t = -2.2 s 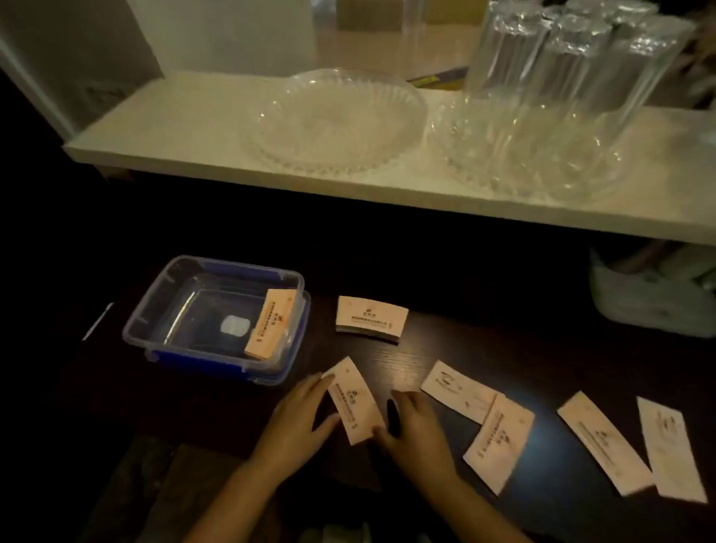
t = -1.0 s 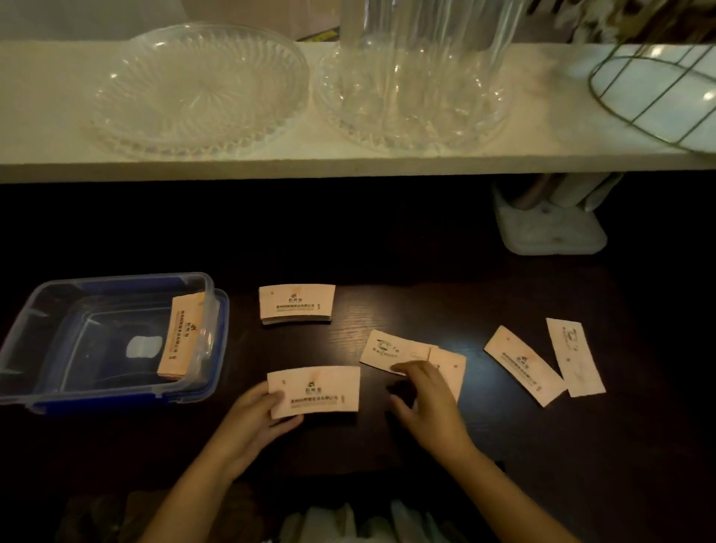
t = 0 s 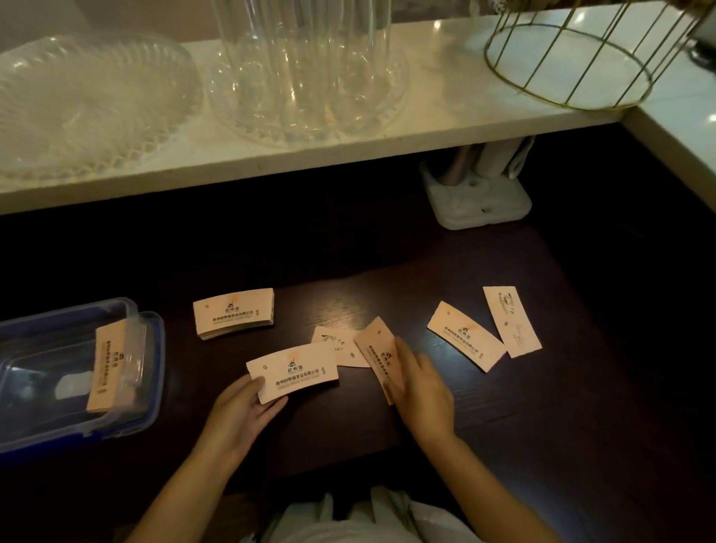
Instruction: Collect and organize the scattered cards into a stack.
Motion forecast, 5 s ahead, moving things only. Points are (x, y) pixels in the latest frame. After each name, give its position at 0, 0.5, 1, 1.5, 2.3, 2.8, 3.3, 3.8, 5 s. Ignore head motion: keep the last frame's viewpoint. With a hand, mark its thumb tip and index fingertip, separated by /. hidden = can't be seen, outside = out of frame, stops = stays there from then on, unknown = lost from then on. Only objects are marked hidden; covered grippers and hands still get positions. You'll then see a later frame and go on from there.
peach printed card: (381, 356) (362, 351) (282, 364) (262, 366) hidden hidden hidden hidden hidden
peach printed card: (340, 346) (346, 347) (352, 347) (346, 344) (325, 362) (360, 358) (363, 353) hidden hidden
peach printed card: (467, 336) (467, 336) (467, 336) (467, 336) (467, 336) (467, 336) (458, 326) (397, 348) (364, 338)
peach printed card: (512, 320) (512, 320) (512, 320) (512, 320) (512, 320) (512, 320) (512, 320) (512, 320) (467, 324)
left hand: (266, 379)/(273, 369) (280, 366)/(291, 353) (260, 380)/(264, 363) (240, 386)/(243, 368) (280, 364)/(287, 341) (325, 363)/(326, 344) (333, 363)/(331, 348) (369, 355)/(366, 334) (333, 350)/(330, 335)
right hand: (388, 377)/(399, 335) (384, 351)/(380, 338) (363, 353)/(375, 311) (360, 336)/(357, 331) (350, 359)/(367, 310) (423, 337)/(429, 318) (464, 347)/(483, 322) (416, 369)/(418, 319) (485, 337)/(480, 325)

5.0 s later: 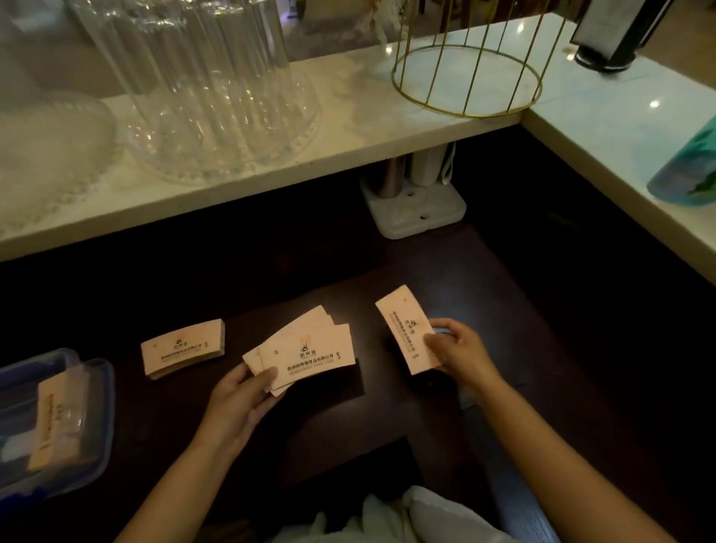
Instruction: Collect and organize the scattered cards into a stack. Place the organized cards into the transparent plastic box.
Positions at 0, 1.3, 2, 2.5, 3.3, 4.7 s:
peach printed card: (409, 328) (237, 394) (247, 393) (206, 365) (194, 357) hidden
stack of peach cards: (183, 347) (183, 347) (183, 347) (183, 347) (189, 340) (244, 358)
left hand: (275, 372)/(271, 357) (186, 381)/(205, 374) (213, 399)/(206, 374) (176, 382)/(166, 363) (167, 369)/(164, 347) (230, 373)/(204, 345)
right hand: (425, 339)/(420, 328) (270, 387)/(250, 351) (283, 391)/(276, 351) (236, 357)/(234, 331) (214, 349)/(221, 324) (266, 365)/(261, 338)

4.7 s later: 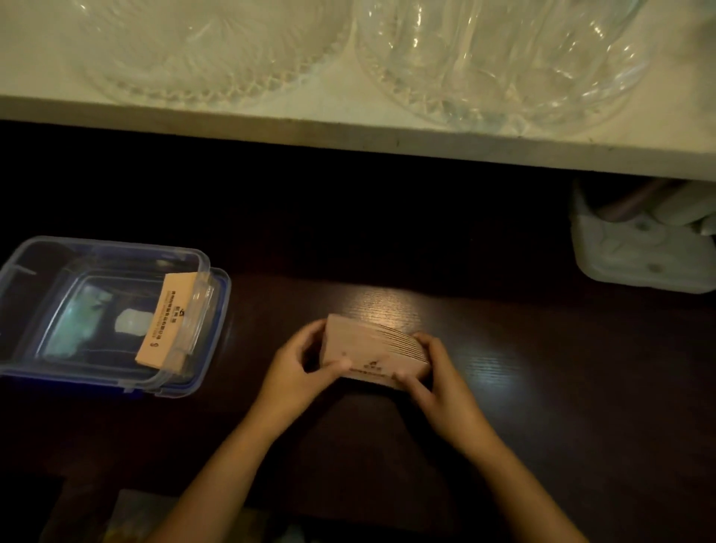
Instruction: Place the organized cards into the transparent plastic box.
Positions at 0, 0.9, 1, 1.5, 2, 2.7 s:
stack of peach cards: (374, 353) (287, 373) (242, 370) (85, 301) (141, 315) (138, 317)
left hand: (353, 364)/(338, 317) (274, 362)/(267, 330) (231, 355)/(231, 320) (70, 294)/(82, 279) (132, 308)/(144, 295) (126, 303)/(141, 291)
right hand: (393, 372)/(399, 338) (295, 356)/(306, 326) (248, 354)/(264, 322) (149, 349)/(148, 305) (158, 348)/(173, 324) (150, 348)/(168, 321)

